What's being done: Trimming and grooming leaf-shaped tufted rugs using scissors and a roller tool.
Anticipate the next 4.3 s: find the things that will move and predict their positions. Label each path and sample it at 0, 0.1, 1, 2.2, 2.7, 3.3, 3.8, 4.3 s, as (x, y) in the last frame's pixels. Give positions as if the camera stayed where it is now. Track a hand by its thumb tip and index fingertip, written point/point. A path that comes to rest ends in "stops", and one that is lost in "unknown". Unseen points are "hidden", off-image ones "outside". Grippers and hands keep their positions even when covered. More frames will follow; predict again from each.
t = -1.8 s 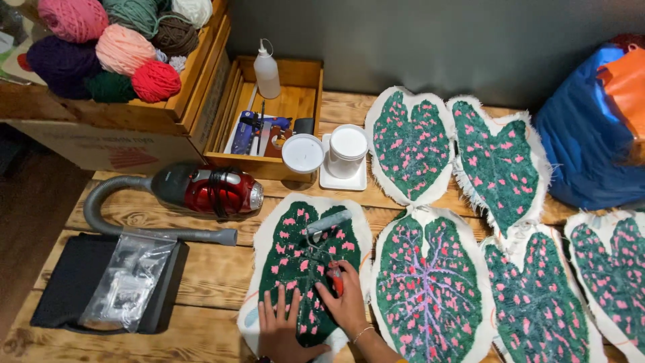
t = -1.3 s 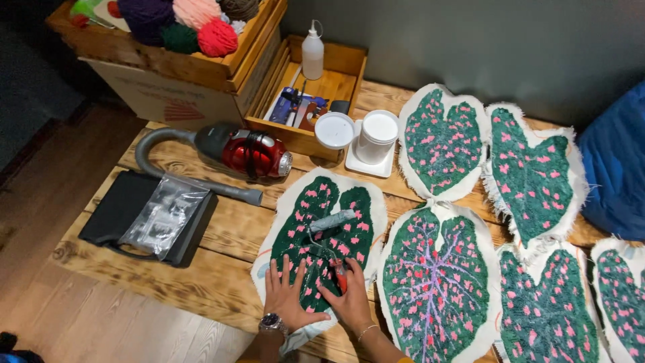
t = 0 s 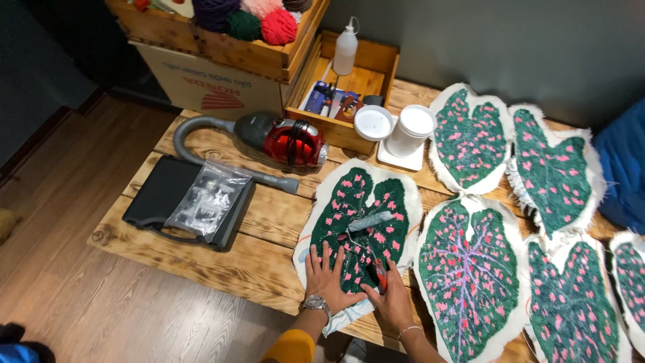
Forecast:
small paint roller with red handle: (371, 252) (373, 250) (372, 249) (439, 175) (438, 130) (446, 128) (453, 130) (452, 126)
left hand: (365, 298)/(339, 244) (365, 298)/(339, 245) (368, 297)/(340, 245) (350, 261)/(329, 221) (345, 255)/(324, 219) (361, 284)/(341, 228) stops
right hand: (363, 287)/(383, 266) (363, 286)/(383, 264) (363, 287)/(389, 260) (441, 198)/(446, 193) (444, 144)/(446, 149) (455, 142)/(452, 146) (459, 142)/(452, 145) (463, 138)/(447, 142)

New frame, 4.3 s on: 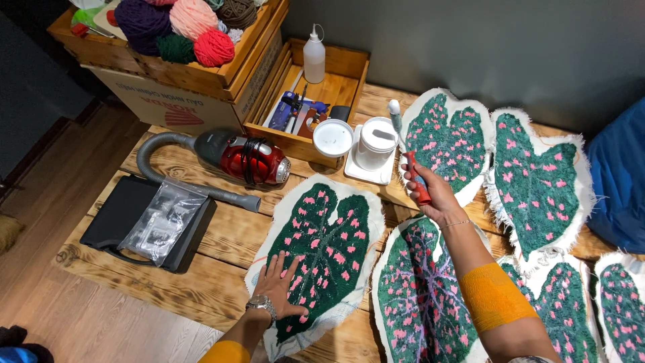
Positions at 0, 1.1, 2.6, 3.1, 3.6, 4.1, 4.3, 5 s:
small paint roller with red handle: (406, 151) (353, 232) (319, 253) (334, 222) (340, 232) (339, 225) (340, 227) (330, 233)
left hand: (305, 316)/(296, 256) (300, 277)/(286, 243) (278, 245)/(286, 234) stops
right hand: (416, 165)/(403, 167) (359, 253)/(357, 257) (315, 279)/(320, 279) (329, 239)/(338, 242) (336, 252)/(342, 256) (332, 241)/(340, 246) (333, 243)/(341, 248) (323, 250)/(330, 254)

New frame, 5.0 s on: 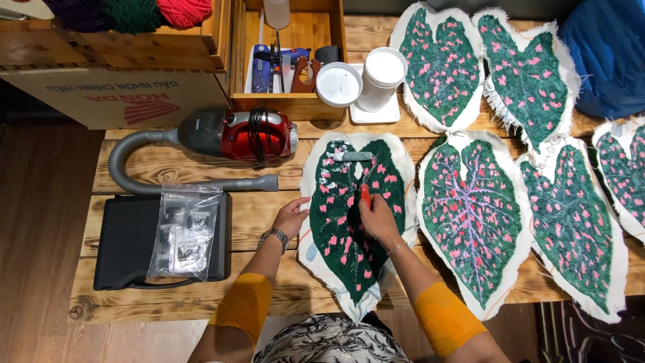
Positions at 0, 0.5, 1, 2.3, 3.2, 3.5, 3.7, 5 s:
small paint roller with red handle: (362, 182) (373, 202) (360, 197) (378, 183) (363, 181) (355, 208) (346, 177) (345, 176)
right hand: (363, 201)/(368, 202) (378, 227)/(381, 227) (368, 222)/(371, 219) (381, 203)/(385, 204) (363, 201)/(368, 204) (357, 228)/(361, 226) (345, 197)/(353, 202) (340, 193)/(345, 191)

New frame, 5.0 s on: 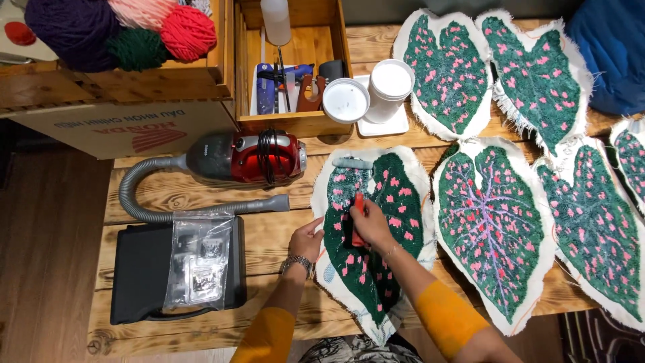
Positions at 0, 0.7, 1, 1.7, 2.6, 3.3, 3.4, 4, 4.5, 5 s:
small paint roller with red handle: (357, 194) (374, 179) (376, 183) (395, 163) (387, 153) (380, 153) (366, 159) (377, 168) (373, 175) (373, 178)
right hand: (354, 211)/(358, 208) (374, 193)/(376, 193) (383, 202)/(384, 204) (419, 177)/(412, 166) (396, 151)/(392, 152) (396, 149)/(385, 149) (391, 153)/(374, 153) (393, 172)/(391, 175) (390, 180)/(380, 180) (387, 179)/(380, 175)

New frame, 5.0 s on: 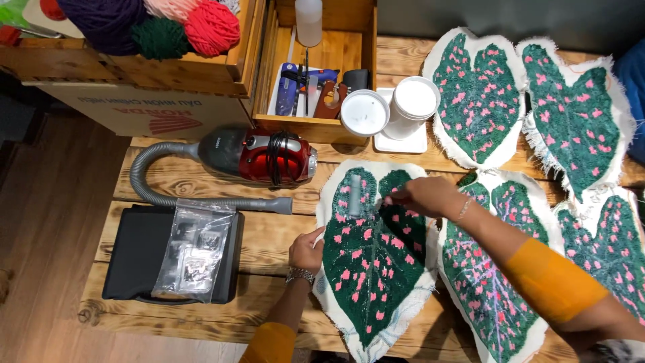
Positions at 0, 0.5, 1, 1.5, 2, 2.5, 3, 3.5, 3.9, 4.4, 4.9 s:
small paint roller with red handle: (379, 200) (371, 204) (370, 200) (362, 203) (373, 193) (363, 202) (368, 224) (364, 241) (366, 251) (446, 160) (436, 113)
left hand: (322, 241)/(323, 227) (323, 241)/(324, 227) (324, 241)/(324, 227) (324, 240)/(324, 226) (324, 241)/(324, 227) (322, 241)/(322, 227) (319, 241)/(320, 227) (318, 242)/(318, 228) (318, 241)/(318, 227) (351, 189)/(355, 181) (340, 174)/(346, 160)
right hand: (393, 203)/(387, 198) (395, 211)/(386, 208) (386, 195)/(378, 197) (374, 198)/(377, 195) (400, 186)/(386, 190) (389, 208)/(374, 200) (385, 243)/(378, 228) (374, 265)/(370, 247) (374, 278)/(374, 258) (440, 189)/(440, 186) (439, 134)/(447, 136)

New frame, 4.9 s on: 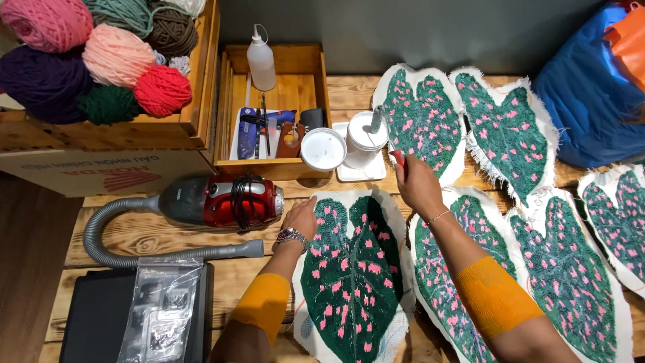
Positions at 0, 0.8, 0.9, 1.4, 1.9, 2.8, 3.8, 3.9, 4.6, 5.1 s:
small paint roller with red handle: (391, 146) (407, 149) (407, 149) (407, 148) (398, 210) (346, 287) (343, 314) (342, 311) (353, 293) (364, 308)
left hand: (310, 211)/(314, 196) (304, 225)/(302, 213) (302, 229)/(300, 217) (294, 239)/(291, 225) (296, 246)/(289, 236) (304, 300)/(299, 294) (297, 314)/(291, 310) stops
right hand: (397, 165)/(404, 166) (416, 158)/(408, 162) (417, 158)/(407, 161) (418, 161)/(402, 158) (417, 221)/(399, 226) (357, 309)/(362, 304) (356, 341)/(359, 332) (354, 337)/(358, 329) (362, 317)/(366, 314) (377, 333)/(379, 329)

